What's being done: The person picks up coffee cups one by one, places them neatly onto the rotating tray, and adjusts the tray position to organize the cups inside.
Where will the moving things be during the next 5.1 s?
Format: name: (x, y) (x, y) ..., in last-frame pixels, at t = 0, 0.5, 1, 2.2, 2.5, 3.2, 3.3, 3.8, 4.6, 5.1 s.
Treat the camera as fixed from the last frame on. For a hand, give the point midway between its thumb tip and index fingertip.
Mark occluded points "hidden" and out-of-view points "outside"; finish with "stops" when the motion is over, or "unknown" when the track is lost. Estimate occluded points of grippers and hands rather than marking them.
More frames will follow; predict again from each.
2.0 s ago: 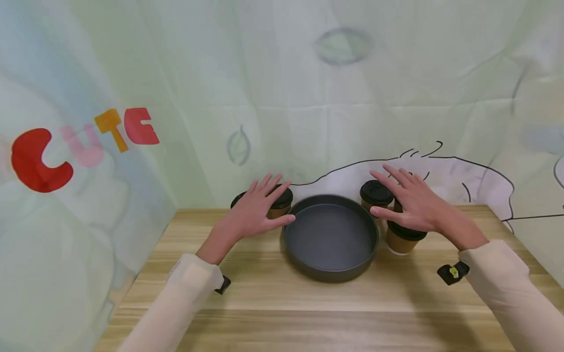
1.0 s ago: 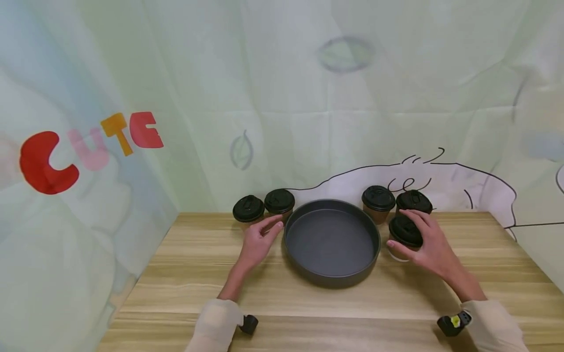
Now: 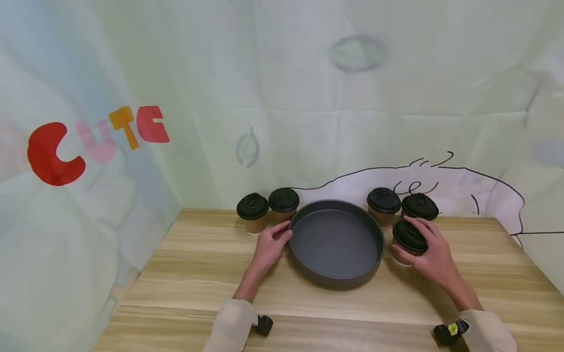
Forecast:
brown coffee cup with black lid: (409, 242) (411, 234) (377, 207) (303, 236) (304, 237) (306, 237) (306, 237) (305, 235) (304, 229) (305, 220)
right hand: (387, 232) (388, 224) (356, 199) (281, 230) (282, 231) (344, 227) (356, 228) (368, 230) (365, 222) (367, 233)

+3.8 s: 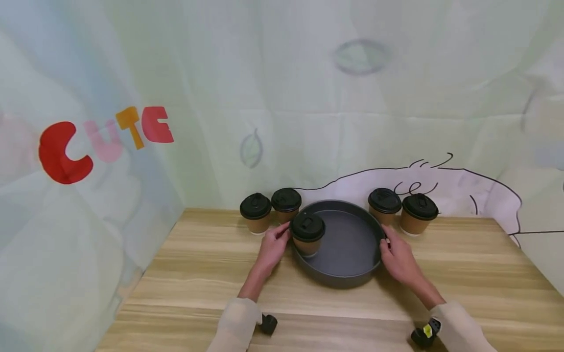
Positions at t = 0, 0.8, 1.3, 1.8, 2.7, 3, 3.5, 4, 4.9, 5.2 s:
brown coffee cup with black lid: (308, 235) (306, 228) (308, 220) (309, 216) stops
brown coffee cup with black lid: (418, 214) (418, 214) (418, 214) (418, 214) (418, 214) (415, 214) (414, 214) (415, 215) (425, 198) (411, 187)
right hand: (369, 229) (367, 222) (368, 232) (370, 231) (404, 205) (404, 202) (403, 200) (402, 203) (410, 187) (396, 178)

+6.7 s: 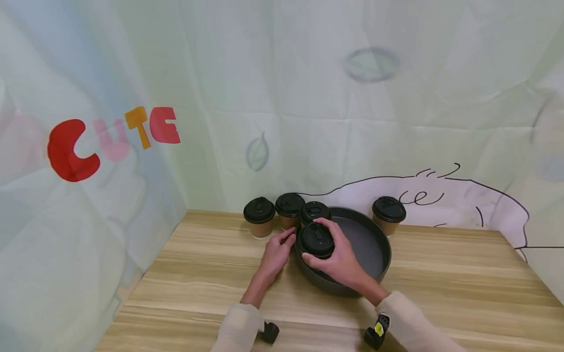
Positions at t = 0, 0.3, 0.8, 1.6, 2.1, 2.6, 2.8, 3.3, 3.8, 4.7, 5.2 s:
brown coffee cup with black lid: (316, 217) (316, 217) (316, 217) (316, 217) (316, 217) (318, 218) (319, 216) (324, 213) (325, 213) (333, 213) (333, 212)
brown coffee cup with black lid: (317, 245) (315, 246) (315, 247) (315, 248) (315, 248) (315, 248) (313, 245) (311, 239) (310, 237) (311, 230) (311, 229)
right hand: (298, 236) (296, 237) (296, 238) (314, 231) (372, 230) (372, 234) (373, 237) (373, 237) (372, 237) (375, 242) (386, 223)

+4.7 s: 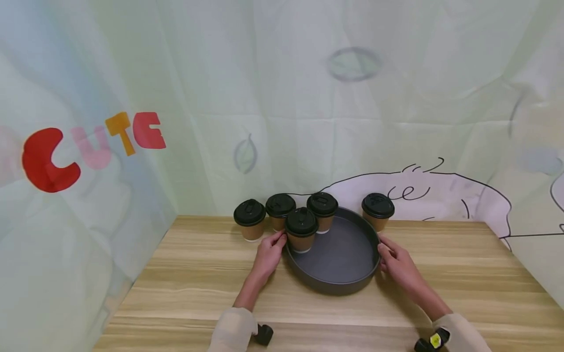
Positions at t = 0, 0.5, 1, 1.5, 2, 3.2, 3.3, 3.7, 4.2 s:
brown coffee cup with black lid: (377, 211) (377, 211) (377, 211) (376, 209) (376, 210) (352, 215) (345, 222) (328, 246) (323, 254)
right hand: (365, 239) (375, 219) (367, 201) (363, 200) (363, 202) (335, 208) (327, 214) (309, 238) (304, 246)

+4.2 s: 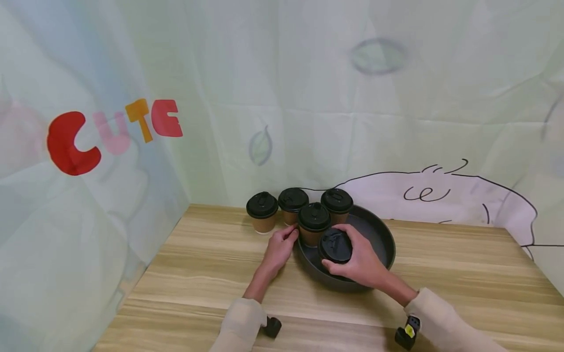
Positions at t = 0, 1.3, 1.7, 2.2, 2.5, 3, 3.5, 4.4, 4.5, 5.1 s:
brown coffee cup with black lid: (337, 207) (337, 207) (337, 207) (339, 208) (345, 209) (353, 211) (353, 211) (364, 215) stops
brown coffee cup with black lid: (314, 224) (314, 224) (314, 224) (314, 221) (317, 216) (322, 211) (322, 211) (332, 210) stops
brown coffee cup with black lid: (335, 251) (331, 251) (331, 251) (329, 250) (324, 246) (319, 241) (318, 242) (315, 231) stops
right hand: (316, 243) (323, 229) (366, 216) (371, 225) (375, 234) (376, 232) (372, 224) (377, 240) stops

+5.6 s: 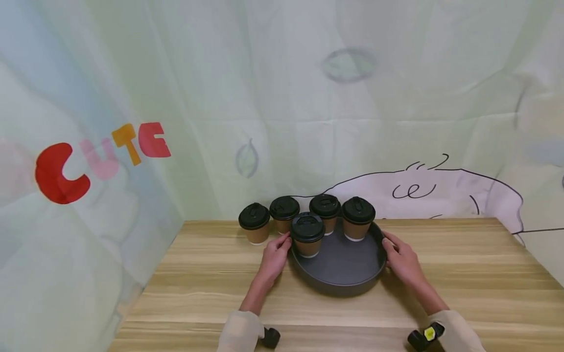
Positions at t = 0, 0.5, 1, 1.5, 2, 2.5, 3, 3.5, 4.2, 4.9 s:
brown coffee cup with black lid: (255, 224) (255, 224) (255, 224) (255, 224) (255, 224) (256, 224) (253, 222) (256, 217) (282, 226) (330, 248)
left hand: (281, 234) (280, 234) (275, 224) (243, 207) (241, 209) (249, 212) (247, 210) (252, 205) (279, 213) (328, 236)

